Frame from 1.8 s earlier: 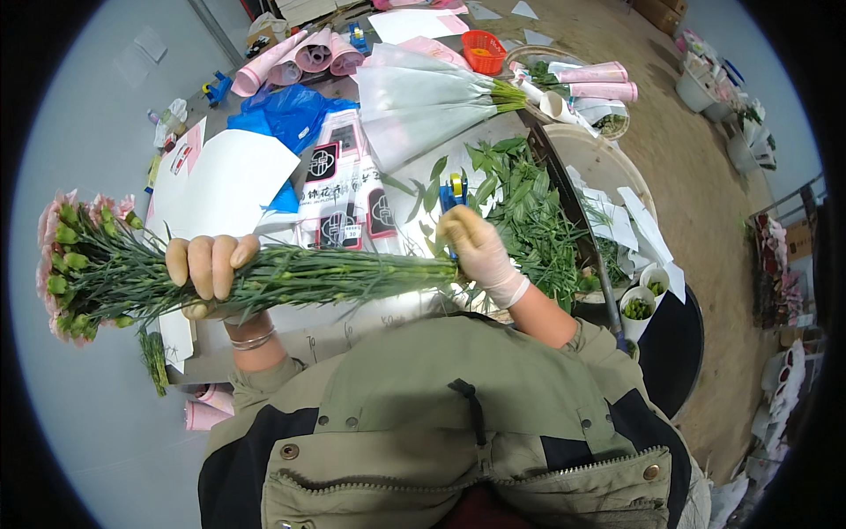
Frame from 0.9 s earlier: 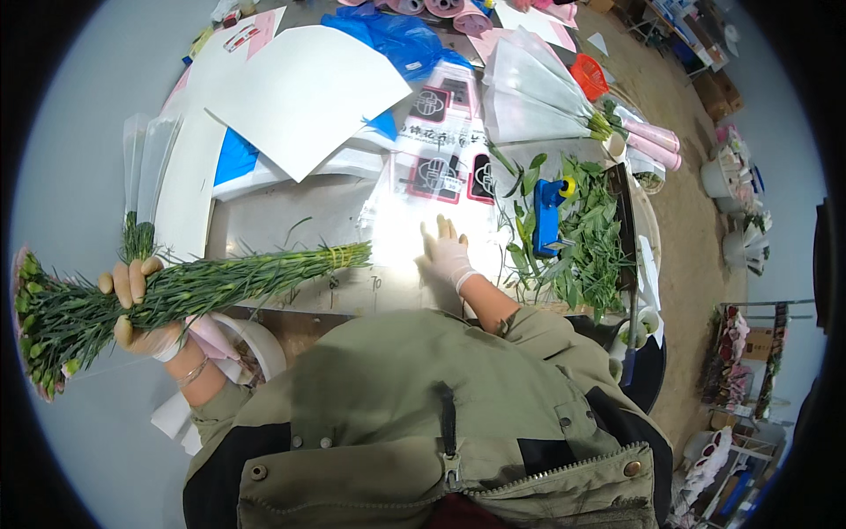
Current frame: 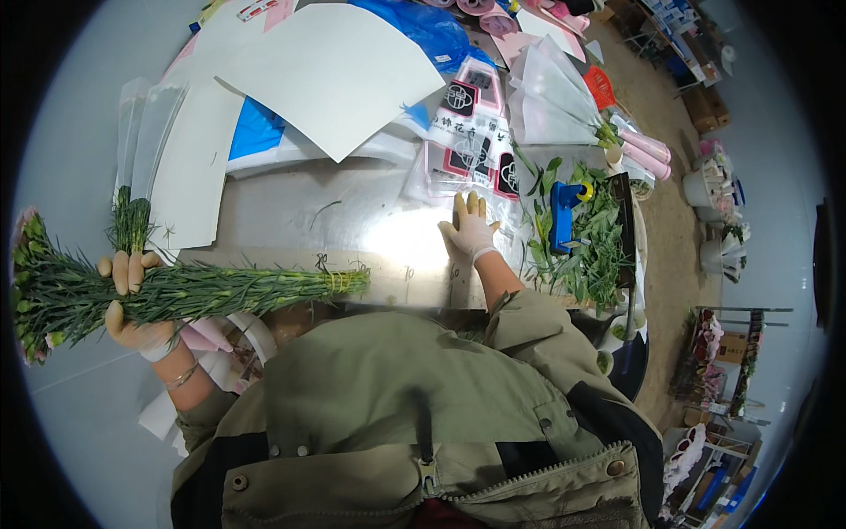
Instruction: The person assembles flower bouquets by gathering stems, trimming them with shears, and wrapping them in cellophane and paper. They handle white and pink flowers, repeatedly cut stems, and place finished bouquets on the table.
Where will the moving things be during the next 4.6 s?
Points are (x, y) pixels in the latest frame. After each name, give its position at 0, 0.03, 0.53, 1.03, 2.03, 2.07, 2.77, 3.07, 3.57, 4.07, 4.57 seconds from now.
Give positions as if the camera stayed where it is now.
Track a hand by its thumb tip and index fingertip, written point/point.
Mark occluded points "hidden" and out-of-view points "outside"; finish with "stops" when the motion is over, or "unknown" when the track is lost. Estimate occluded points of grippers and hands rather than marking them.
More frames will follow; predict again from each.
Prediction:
bunch of pink carnations: (178, 291) (179, 291) (177, 288) (171, 288) (128, 233) (119, 224) outside (435, 82) (509, 303) (603, 257) (659, 286)
clear printed cellophane sleeve: (460, 165) (460, 167) (448, 231) (443, 245) (400, 285) (397, 284) (418, 140) (382, 286) (402, 234) (516, 231) (567, 274)
left hand: (116, 308)/(106, 272) (116, 309)/(106, 273) (123, 303)/(113, 267) (116, 303)/(105, 265) (88, 254)/(80, 185) (80, 235)/(77, 161) (276, 3)/outside (344, 91)/(349, 70) (305, 197)/(322, 129) (504, 137)/(502, 110) (524, 164)/(509, 158)
right hand: (442, 227)/(462, 197) (442, 227)/(461, 197) (435, 310)/(433, 280) (465, 297)/(471, 295) (403, 227)/(388, 217) (399, 219)/(384, 210) outside (527, 35)/(505, 18) (516, 158)/(484, 139) (592, 215)/(562, 195) (640, 135)/(593, 101)

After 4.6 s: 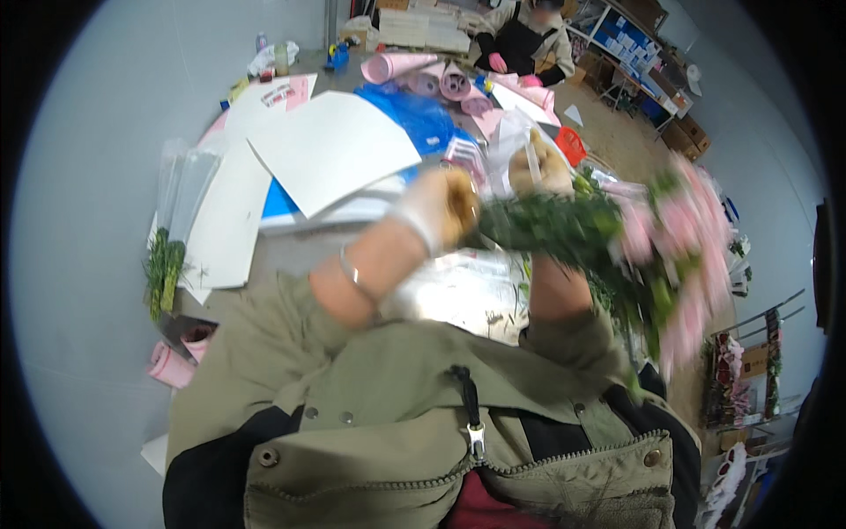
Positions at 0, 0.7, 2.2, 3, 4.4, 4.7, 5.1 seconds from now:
bunch of pink carnations: (588, 241) (491, 331) (456, 141) (431, 124) (396, 158) (395, 152) (425, 99)
clear printed cellophane sleeve: (489, 218) (366, 277) (450, 179) (434, 130) (396, 165) (397, 162) (429, 107)
left hand: (466, 178)/(456, 175) (436, 221)/(442, 203) (404, 50)/(422, 57) (330, 28)/(343, 9) (387, 264)/(383, 246) (388, 258)/(385, 239) (419, 250)/(420, 235)
right hand: (538, 144)/(507, 135) (592, 289)/(568, 279) (544, 116)/(530, 85) (575, 45)/(564, 20) (376, 252)/(384, 222) (380, 255)/(397, 212) (392, 276)/(405, 239)

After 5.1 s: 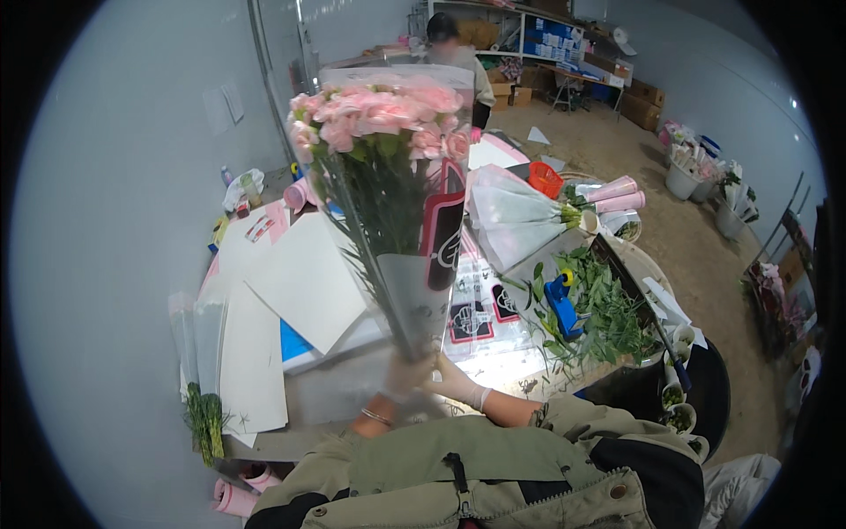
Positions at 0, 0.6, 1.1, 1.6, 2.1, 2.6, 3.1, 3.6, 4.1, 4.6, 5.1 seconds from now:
bunch of pink carnations: (390, 212) (419, 224) (505, 354) (499, 365) (500, 359) (500, 360) (522, 351) (530, 355) (521, 358) (532, 377) (617, 430)
clear printed cellophane sleeve: (397, 218) (419, 224) (496, 355) (489, 366) (488, 364) (490, 362) (506, 355) (514, 357) (509, 358) (509, 375) (610, 428)
left hand: (434, 358)/(431, 343) (528, 358)/(530, 340) (552, 358)/(550, 344) (553, 360)/(549, 347) (554, 356)/(548, 342) (558, 354)/(553, 343) (572, 351)/(565, 339) (579, 360)/(571, 348) (569, 347)/(568, 330) (589, 389)/(604, 361) (532, 441)/(533, 437)
right hand: (418, 387)/(419, 348) (529, 337)/(535, 323) (583, 341)/(579, 322) (570, 309)/(565, 311) (596, 317)/(595, 317) (576, 310)/(576, 313) (574, 344)/(576, 325) (574, 341)/(573, 332) (603, 327)/(587, 332) (527, 393)/(528, 377) (652, 444)/(646, 436)

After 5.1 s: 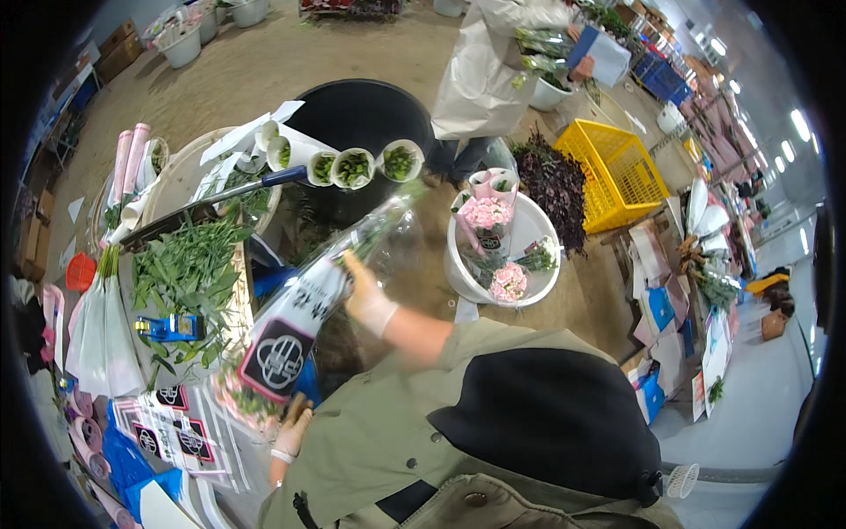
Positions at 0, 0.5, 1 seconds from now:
bunch of pink carnations: (311, 304) (457, 220) (505, 208)
clear printed cellophane sleeve: (304, 315) (473, 218) (506, 215)
left hand: (308, 407)/(307, 395) (433, 251)/(433, 221) (469, 246)/(471, 217)
right hand: (347, 251)/(336, 254) (526, 212)/(501, 203) (547, 211)/(530, 207)

